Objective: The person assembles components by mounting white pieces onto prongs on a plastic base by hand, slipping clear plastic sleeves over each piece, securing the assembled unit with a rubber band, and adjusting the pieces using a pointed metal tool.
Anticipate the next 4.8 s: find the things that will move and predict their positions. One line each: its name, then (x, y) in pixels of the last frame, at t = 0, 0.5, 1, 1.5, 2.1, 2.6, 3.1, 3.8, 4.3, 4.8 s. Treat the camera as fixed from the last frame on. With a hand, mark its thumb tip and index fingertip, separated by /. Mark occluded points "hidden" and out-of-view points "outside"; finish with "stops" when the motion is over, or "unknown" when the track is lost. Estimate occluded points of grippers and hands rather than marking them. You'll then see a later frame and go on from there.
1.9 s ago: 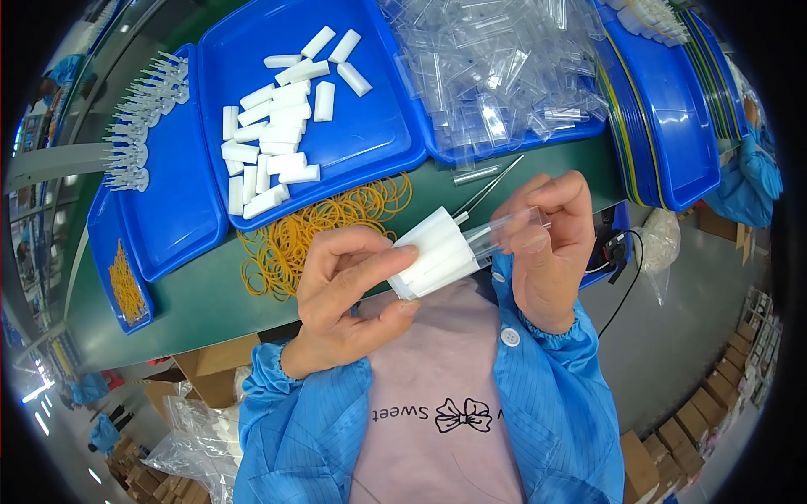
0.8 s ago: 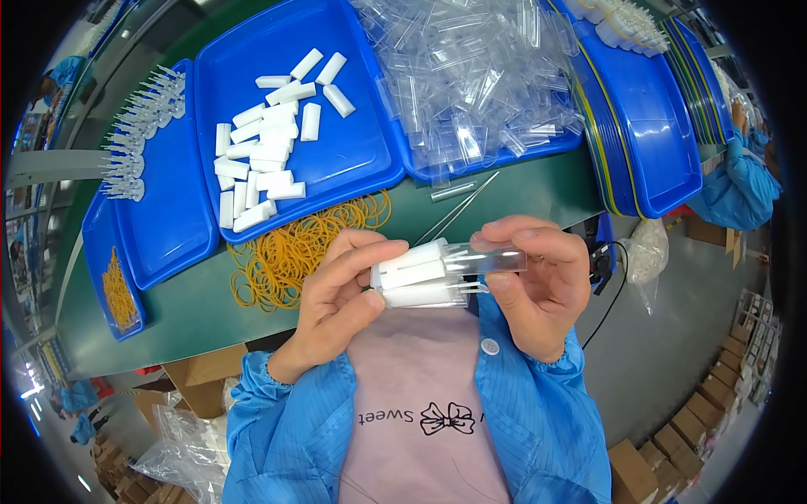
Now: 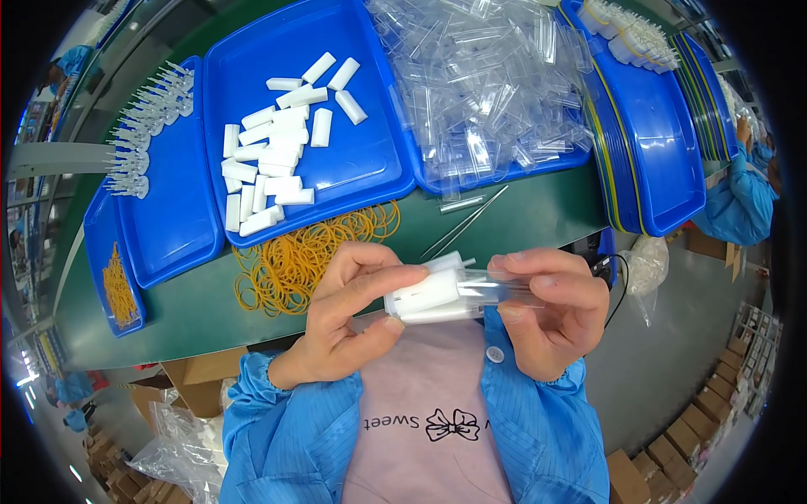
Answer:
white pieces on pronged base: (430, 291) (428, 288) (429, 292) (432, 291) (437, 298) (437, 308) (444, 308) (448, 315) (444, 304) (426, 263)
clear plastic sleeve: (499, 289) (500, 295) (501, 311) (497, 311) (505, 303) (502, 311) (505, 305) (511, 307) (509, 292) (498, 264)
left hand: (395, 321)/(414, 267) (396, 325)/(421, 274) (398, 324)/(422, 274) (400, 323)/(428, 274) (402, 323)/(433, 281) (397, 325)/(436, 294) (403, 316)/(441, 274) (412, 331)/(456, 295) (410, 329)/(450, 290) (401, 302)/(400, 259)
right hand: (496, 307)/(534, 282) (495, 313)/(539, 293) (487, 328)/(530, 317) (486, 324)/(526, 324) (488, 321)/(532, 309) (484, 327)/(523, 313) (492, 322)/(540, 310) (492, 320)/(547, 312) (500, 314)/(556, 283) (506, 275)/(519, 235)

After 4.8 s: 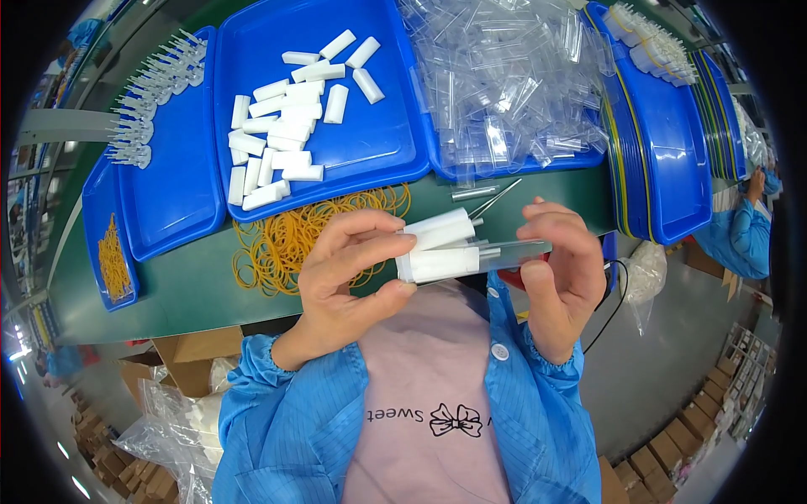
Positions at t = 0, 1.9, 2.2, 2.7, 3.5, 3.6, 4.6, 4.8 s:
white pieces on pronged base: (438, 248) (376, 215) (375, 216) (375, 217) (414, 261) (416, 264) (421, 263) (423, 263)
clear plastic sleeve: (474, 193) (469, 199) (468, 191) (497, 218) (500, 254) (502, 255) (489, 252) (493, 255)
left hand: (408, 287)/(412, 242) (340, 246)/(335, 191) unknown
right hand: (520, 267)/(536, 227) (494, 211)/(497, 198) (492, 211)/(494, 196) (511, 227)/(510, 209) (527, 259)/(540, 205) (528, 258)/(537, 209) (506, 250)/(508, 224) (505, 249)/(504, 226)

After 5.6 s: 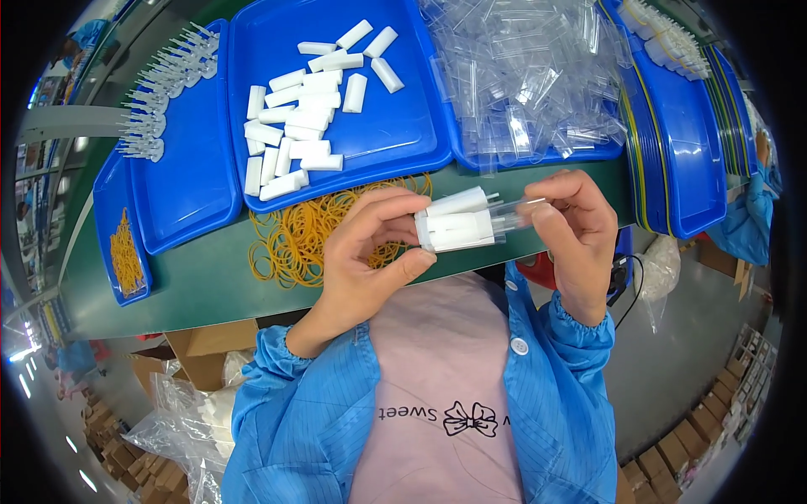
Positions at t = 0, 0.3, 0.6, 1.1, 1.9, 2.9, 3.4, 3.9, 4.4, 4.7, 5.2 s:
white pieces on pronged base: (455, 223) (443, 223) (441, 231) (449, 255) (366, 187) (419, 240) (447, 263) (453, 261) (463, 260) (460, 260) (451, 263)
clear plastic sleeve: (517, 215) (516, 225) (497, 249) (466, 270) hidden hidden hidden hidden hidden hidden hidden
clear plastic sleeve: hidden hidden hidden hidden hidden (561, 234) (547, 250) (540, 268) (543, 267) (536, 253) (517, 260)
left hand: (428, 254)/(424, 202) (418, 248)/(407, 191) (415, 274)/(397, 215) (426, 301)/(409, 238) (321, 227)/(314, 171) (385, 273)/(368, 213) (430, 312)/(412, 239) (435, 304)/(440, 243) (439, 301)/(454, 247) (438, 299)/(452, 256) (429, 300)/(440, 256)
right hand: (532, 212)/(528, 195) (528, 226)/(531, 201) (510, 254)/(527, 235) (485, 275)/(502, 261) (522, 203)/(524, 176) (576, 241)/(567, 209) (563, 233)/(553, 233) (546, 251)/(543, 252) (535, 267)/(554, 255) (537, 236)/(546, 237) (518, 247)/(534, 243)

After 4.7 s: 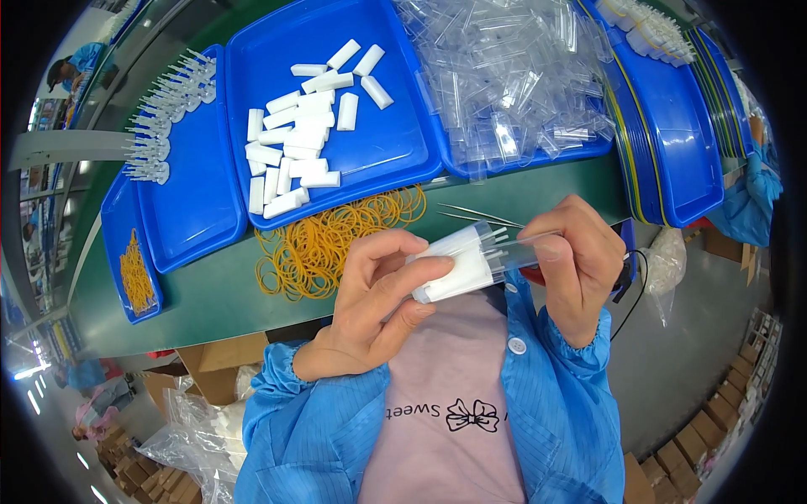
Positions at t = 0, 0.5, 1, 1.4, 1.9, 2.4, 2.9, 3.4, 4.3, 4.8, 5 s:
white pieces on pronged base: (453, 265) (444, 268) (443, 269) (461, 311) (442, 297) (440, 295) (429, 289) (417, 298) (319, 263) (421, 272) (415, 259)
clear plastic sleeve: (525, 253) (504, 261) (496, 262) (470, 260) (451, 245) (437, 244) (431, 243) (418, 286) hidden hidden hidden
yellow rubber band: hidden hidden hidden hidden hidden hidden hidden hidden (413, 212) (450, 240) (394, 285)
left hand: (433, 302)/(444, 261) (426, 305)/(433, 262) (430, 310)/(416, 225) (455, 304)/(486, 276) (442, 277)/(476, 257) (415, 243)/(469, 252) (405, 238)/(465, 244) (411, 256)/(465, 259) (375, 283)/(335, 194) (442, 289)/(424, 249) (440, 292)/(431, 247)
right hand: (524, 236)/(533, 237) (504, 248)/(521, 243) (493, 243)/(512, 239) (472, 268)/(469, 199) (451, 330)/(445, 218) (447, 326)/(425, 206) (438, 316)/(421, 210) (420, 322)/(389, 251) (433, 210)/(434, 208) (469, 257)/(455, 255) (423, 326)/(408, 320)

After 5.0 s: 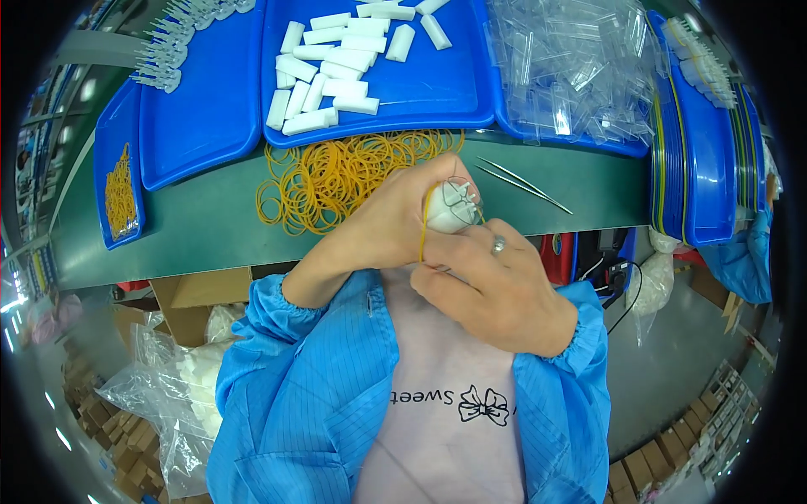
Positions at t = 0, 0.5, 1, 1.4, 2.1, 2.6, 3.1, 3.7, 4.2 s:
white pieces on pronged base: (450, 207) (404, 208) (474, 250) (441, 209) (469, 224) (470, 223) (473, 215) (472, 212) (474, 224)
yellow rubber band: (425, 229) (485, 237) (448, 241) (443, 208) (474, 211) (473, 207) (477, 196) (475, 200) (479, 217)
left hand: (471, 248)/(470, 198) (397, 229)/(453, 174) (482, 295)/(462, 133) (377, 112)/(493, 148) (457, 196)/(498, 189) (454, 201)/(498, 197) (468, 207)/(494, 187) (469, 207)/(494, 180) (452, 198)/(496, 194)
right hand: (449, 281)/(439, 270) (574, 319)/(579, 300) (456, 257)/(461, 193) (496, 261)/(542, 183) (461, 270)/(491, 186) (463, 266)/(495, 185) (466, 258)/(498, 178) (465, 252)/(491, 174) (460, 260)/(491, 179)

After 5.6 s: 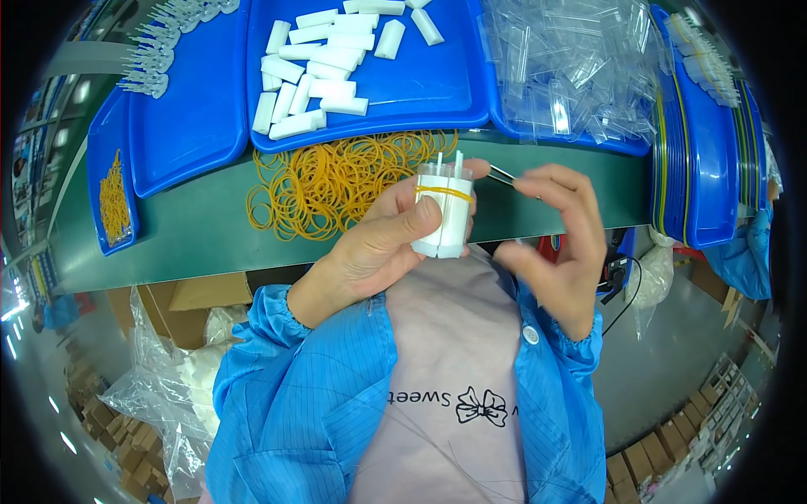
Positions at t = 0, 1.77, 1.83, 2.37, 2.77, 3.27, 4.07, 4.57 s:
white pieces on pronged base: (443, 212) (449, 226) (449, 229) (448, 232) (448, 232) (449, 229) (447, 233) (461, 228)
yellow rubber band: (445, 193) (433, 234) (434, 236) (441, 239) (437, 240) (440, 245) (447, 241) (460, 235)
metal tweezers: (509, 180) (593, 210) (591, 209) (561, 192) (575, 218) (589, 192) (589, 178) (574, 165)
left hand: (427, 198)/(474, 176) (456, 264)/(491, 185) (457, 264)/(490, 185) (461, 255)/(484, 178) (457, 257)/(484, 182) (450, 259)/(490, 192) (422, 220)/(491, 198) (444, 197)/(494, 194)
right hand: (492, 262)/(521, 187) (604, 207)/(565, 198) (600, 204)/(563, 196) (548, 196)/(521, 194) (522, 215)/(516, 206) (587, 197)/(553, 186) (597, 180)/(557, 178) (568, 170)/(538, 173)

